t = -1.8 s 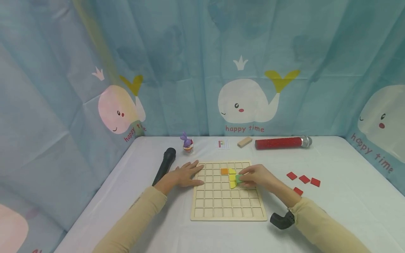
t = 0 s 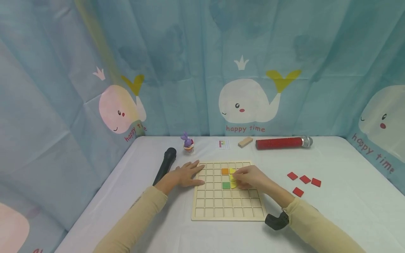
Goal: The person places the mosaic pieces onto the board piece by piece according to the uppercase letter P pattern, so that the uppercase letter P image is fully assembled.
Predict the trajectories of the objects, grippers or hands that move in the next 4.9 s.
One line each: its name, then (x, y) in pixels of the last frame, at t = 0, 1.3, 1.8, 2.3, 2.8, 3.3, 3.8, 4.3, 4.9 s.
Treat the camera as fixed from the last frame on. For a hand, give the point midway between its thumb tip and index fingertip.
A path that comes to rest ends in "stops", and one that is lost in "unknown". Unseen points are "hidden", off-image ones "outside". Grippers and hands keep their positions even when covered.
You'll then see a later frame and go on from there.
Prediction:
red square mosaic tile: (316, 183) (316, 183) (316, 183) (316, 183) (315, 181) (317, 181) (317, 179) (305, 173) (281, 172)
right hand: (230, 179) (280, 164) (299, 161) (310, 165) (309, 178) (311, 180) (313, 179) (301, 172) (277, 173)

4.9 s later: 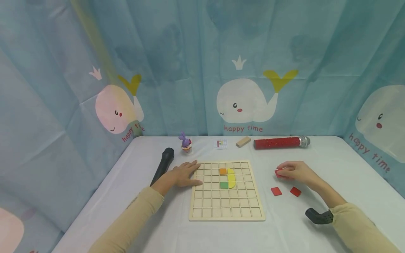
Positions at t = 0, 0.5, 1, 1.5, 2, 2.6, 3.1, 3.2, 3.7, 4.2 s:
red square mosaic tile: (278, 172) (262, 171) (242, 171) (231, 172) (224, 172) (219, 172) (215, 171) stops
right hand: (275, 173) (258, 170) (239, 171) (227, 172) (220, 171) (215, 171) (212, 170) (212, 170) (212, 169) (225, 165)

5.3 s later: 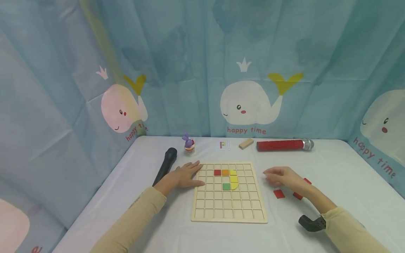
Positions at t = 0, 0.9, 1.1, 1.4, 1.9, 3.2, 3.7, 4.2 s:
red square mosaic tile: (279, 194) (280, 195) (280, 194) (281, 191) (271, 185) (232, 178) (223, 178) (219, 179)
right hand: (261, 176) (272, 195) (272, 195) (273, 193) (266, 185) (229, 178) (220, 178) (215, 179)

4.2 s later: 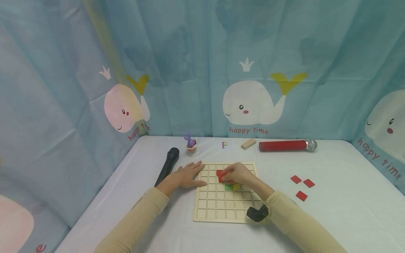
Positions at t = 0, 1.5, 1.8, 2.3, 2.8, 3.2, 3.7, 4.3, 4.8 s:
red square mosaic tile: (302, 196) (302, 196) (302, 196) (302, 196) (302, 196) (302, 196) (301, 194) (303, 193) (305, 184)
right hand: (217, 179) (230, 167) (242, 166) (265, 169) (281, 175) (287, 180) (293, 193) (295, 193) (297, 187)

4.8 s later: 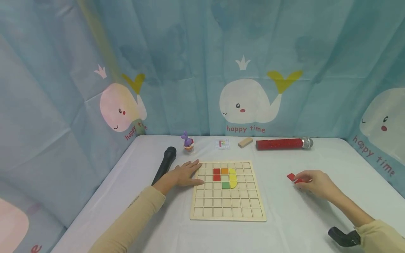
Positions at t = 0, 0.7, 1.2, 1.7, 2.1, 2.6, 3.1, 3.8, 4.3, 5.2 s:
red square mosaic tile: (300, 181) (269, 182) (252, 182) (240, 183) (231, 184) (224, 184) (220, 184) stops
right hand: (293, 185) (266, 182) (248, 183) (237, 183) (227, 183) (220, 182) (215, 183) (214, 183) (216, 177) (250, 171)

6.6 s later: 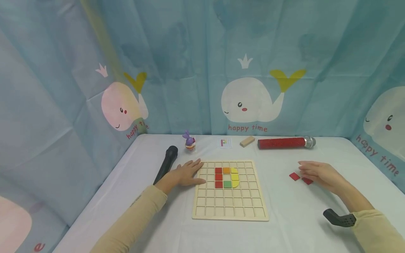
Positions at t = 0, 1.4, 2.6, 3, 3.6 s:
red square mosaic tile: (308, 181) (308, 178) (291, 175) (276, 178) (252, 180)
right hand: (299, 165) (303, 178) (289, 173) (273, 176) (249, 180)

